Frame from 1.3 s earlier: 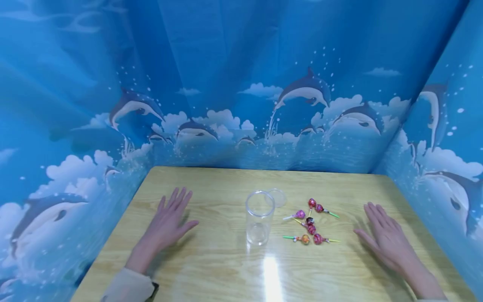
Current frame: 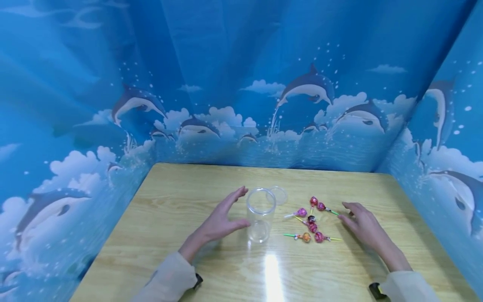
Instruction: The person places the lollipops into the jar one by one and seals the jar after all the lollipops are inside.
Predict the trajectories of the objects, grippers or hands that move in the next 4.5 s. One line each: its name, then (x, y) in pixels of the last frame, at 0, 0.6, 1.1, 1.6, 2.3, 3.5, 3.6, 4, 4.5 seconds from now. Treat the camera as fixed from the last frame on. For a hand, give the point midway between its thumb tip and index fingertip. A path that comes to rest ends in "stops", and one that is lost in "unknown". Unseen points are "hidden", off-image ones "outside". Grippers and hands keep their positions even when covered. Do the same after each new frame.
dark pink lollipop with green stick: (324, 207) (324, 207) (324, 207) (324, 208) (330, 207) (317, 194) (316, 192) (302, 191) (282, 191)
left hand: (247, 204) (260, 204) (265, 207) stops
right hand: (341, 210) (336, 211) (334, 213) (334, 213) (341, 207) (333, 193) (331, 191) (320, 189) (298, 188)

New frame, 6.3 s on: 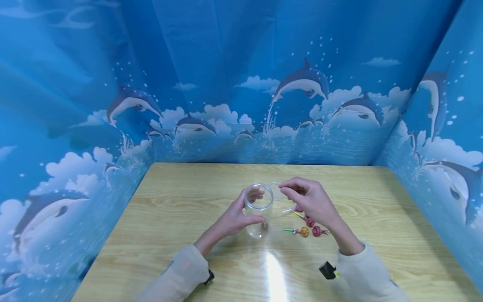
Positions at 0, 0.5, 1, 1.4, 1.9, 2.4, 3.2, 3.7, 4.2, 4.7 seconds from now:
red lollipop with yellow stick: (319, 232) (319, 232) (319, 232) (319, 232) (319, 232) (319, 232) (319, 232) (320, 232) (327, 223) (327, 206)
right hand: (281, 189) (306, 195) (325, 201) (333, 210) (338, 222) (334, 232) (334, 237) (335, 233) (344, 224) (346, 208)

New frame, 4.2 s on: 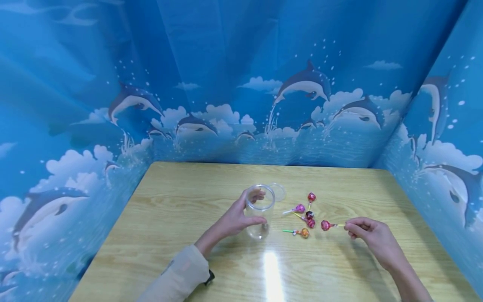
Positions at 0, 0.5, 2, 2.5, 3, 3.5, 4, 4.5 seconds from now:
red lollipop with yellow stick: (328, 225) (328, 207) (284, 187) (271, 187) (266, 192) (268, 198) (259, 230) (259, 230)
right hand: (345, 225) (347, 209) (304, 186) (290, 185) (281, 185) (274, 186) (274, 187) (301, 184)

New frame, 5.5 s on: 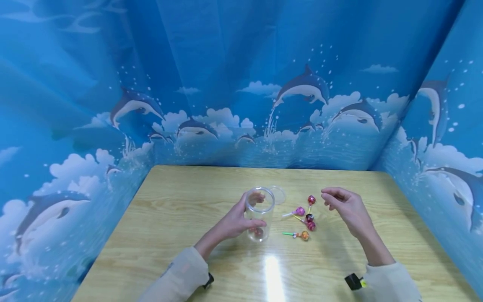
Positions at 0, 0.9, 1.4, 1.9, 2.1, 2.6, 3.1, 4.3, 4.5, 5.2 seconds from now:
red lollipop with yellow stick: (311, 201) (311, 201) (310, 200) (309, 198) (310, 198) (318, 198) (326, 200) (317, 184) (312, 183) (288, 181)
right hand: (322, 192) (315, 202) (311, 205) (313, 205) (315, 207) (327, 204) (336, 200) (333, 184) (327, 182) (305, 179)

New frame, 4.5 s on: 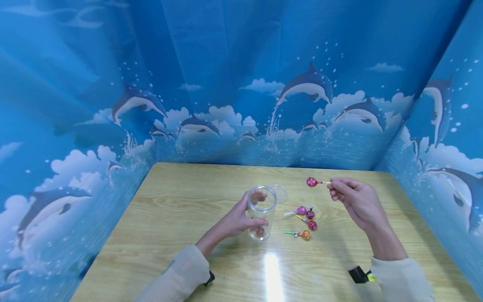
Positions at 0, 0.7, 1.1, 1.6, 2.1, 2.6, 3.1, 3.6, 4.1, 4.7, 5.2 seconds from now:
red lollipop with yellow stick: (315, 182) (291, 181) (281, 183) (268, 192) (266, 197) (256, 230) stops
right hand: (331, 182) (308, 179) (298, 180) (282, 185) (271, 185) (265, 184) (292, 182) (316, 189) (322, 193) (318, 197) (311, 198)

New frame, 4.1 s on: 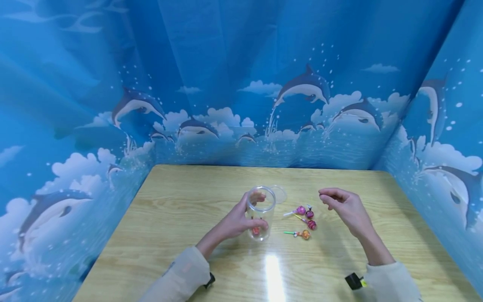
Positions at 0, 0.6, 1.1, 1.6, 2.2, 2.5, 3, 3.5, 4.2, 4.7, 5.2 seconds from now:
magenta and black wrapped lollipop: (309, 213) (309, 213) (309, 213) (311, 212) (320, 206) (319, 200) (315, 192) (300, 187) (274, 186) (263, 189) (263, 198)
right hand: (321, 193) (316, 196) (310, 198) (312, 200) (327, 198) (331, 195) (329, 190) (317, 186) (289, 184) (277, 186) (269, 185)

